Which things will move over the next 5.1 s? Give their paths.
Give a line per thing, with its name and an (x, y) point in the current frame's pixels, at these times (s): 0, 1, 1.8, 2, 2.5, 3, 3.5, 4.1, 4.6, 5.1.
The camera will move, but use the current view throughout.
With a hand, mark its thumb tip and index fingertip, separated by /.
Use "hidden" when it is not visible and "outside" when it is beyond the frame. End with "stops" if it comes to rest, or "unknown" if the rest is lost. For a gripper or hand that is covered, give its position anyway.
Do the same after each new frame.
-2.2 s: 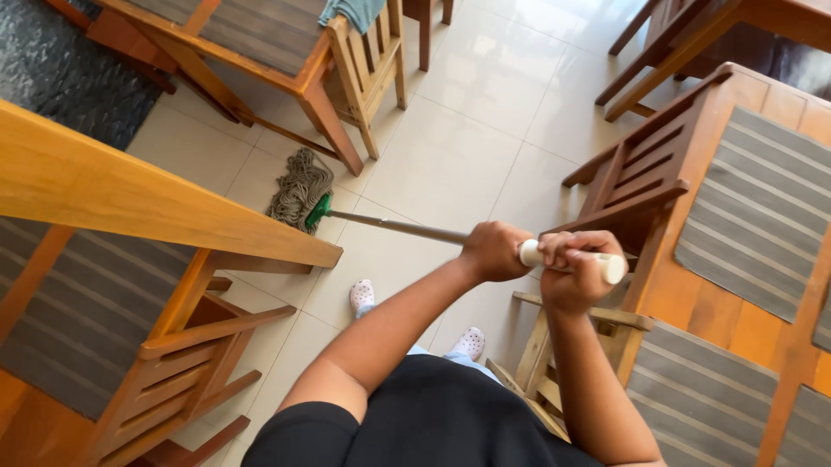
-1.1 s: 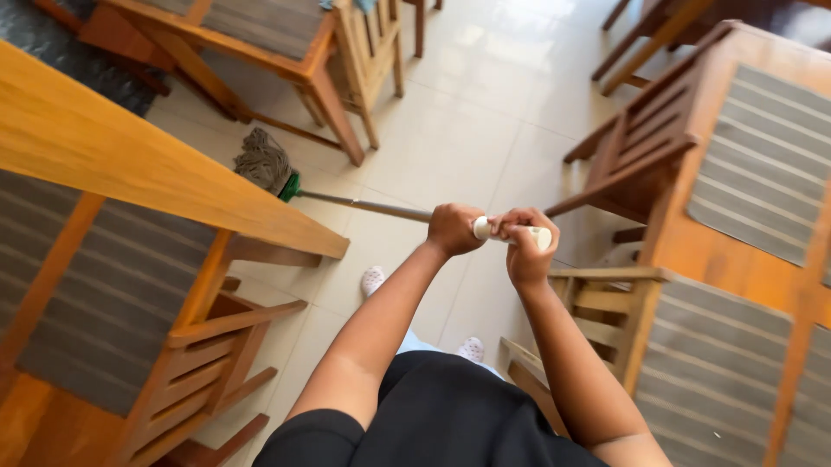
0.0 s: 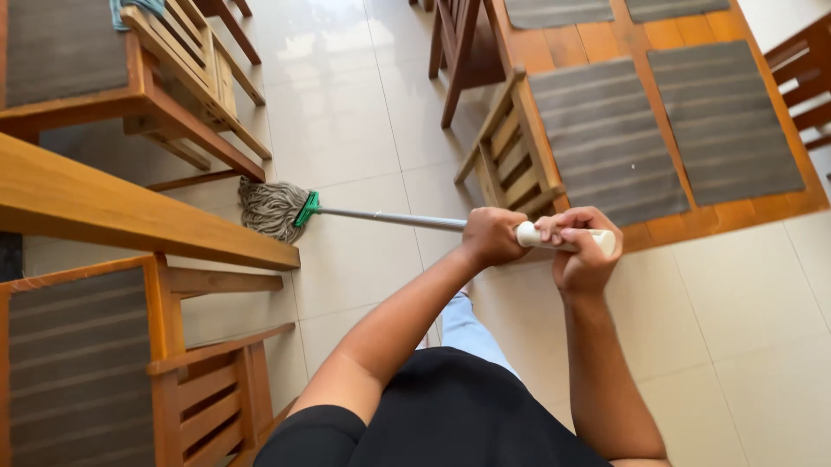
string mop with light blue handle: (403, 219) (515, 381) (487, 365) (462, 331) (466, 350) outside (579, 438) (547, 387) outside outside
left hand: (537, 235)/(518, 236) outside/(629, 458) outside/(557, 458) (527, 423)/(519, 411) (550, 458)/(540, 446) outside outside outside outside outside
right hand: (570, 236)/(563, 228) outside outside outside outside outside outside outside outside outside

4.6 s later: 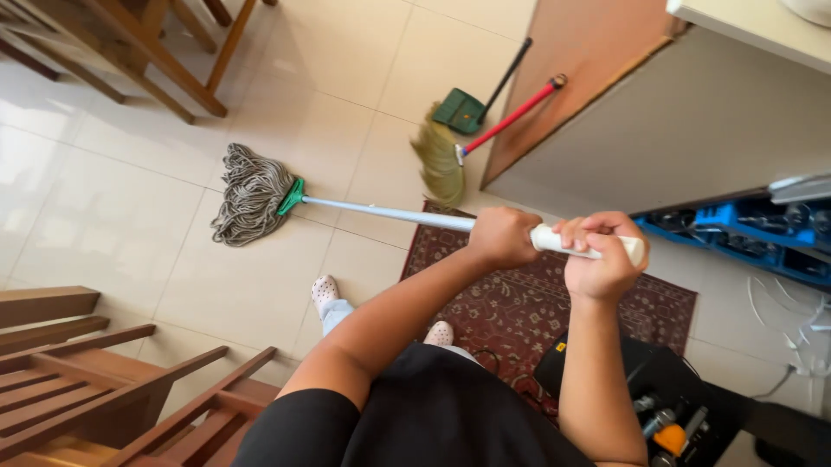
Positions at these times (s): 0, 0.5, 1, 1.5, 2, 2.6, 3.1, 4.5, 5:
string mop with light blue handle: (393, 213) (397, 201) (316, 188) (385, 208) (457, 237) (393, 203) (445, 217) (424, 308) (432, 311)
left hand: (540, 241)/(530, 238) (529, 240)/(522, 233) (432, 219)/(430, 212) (514, 236)/(511, 229) (608, 267)/(598, 261) (519, 234)/(505, 228) (570, 233)/(557, 227) (520, 260)/(507, 263) (530, 247)/(517, 252)
right hand: (598, 241)/(590, 230) (581, 242)/(580, 233) (454, 210)/(448, 203) (562, 232)/(558, 224) (685, 269)/(679, 261) (559, 227)/(553, 221) (646, 225)/(635, 218) (579, 262)/(570, 257) (594, 250)/(583, 248)

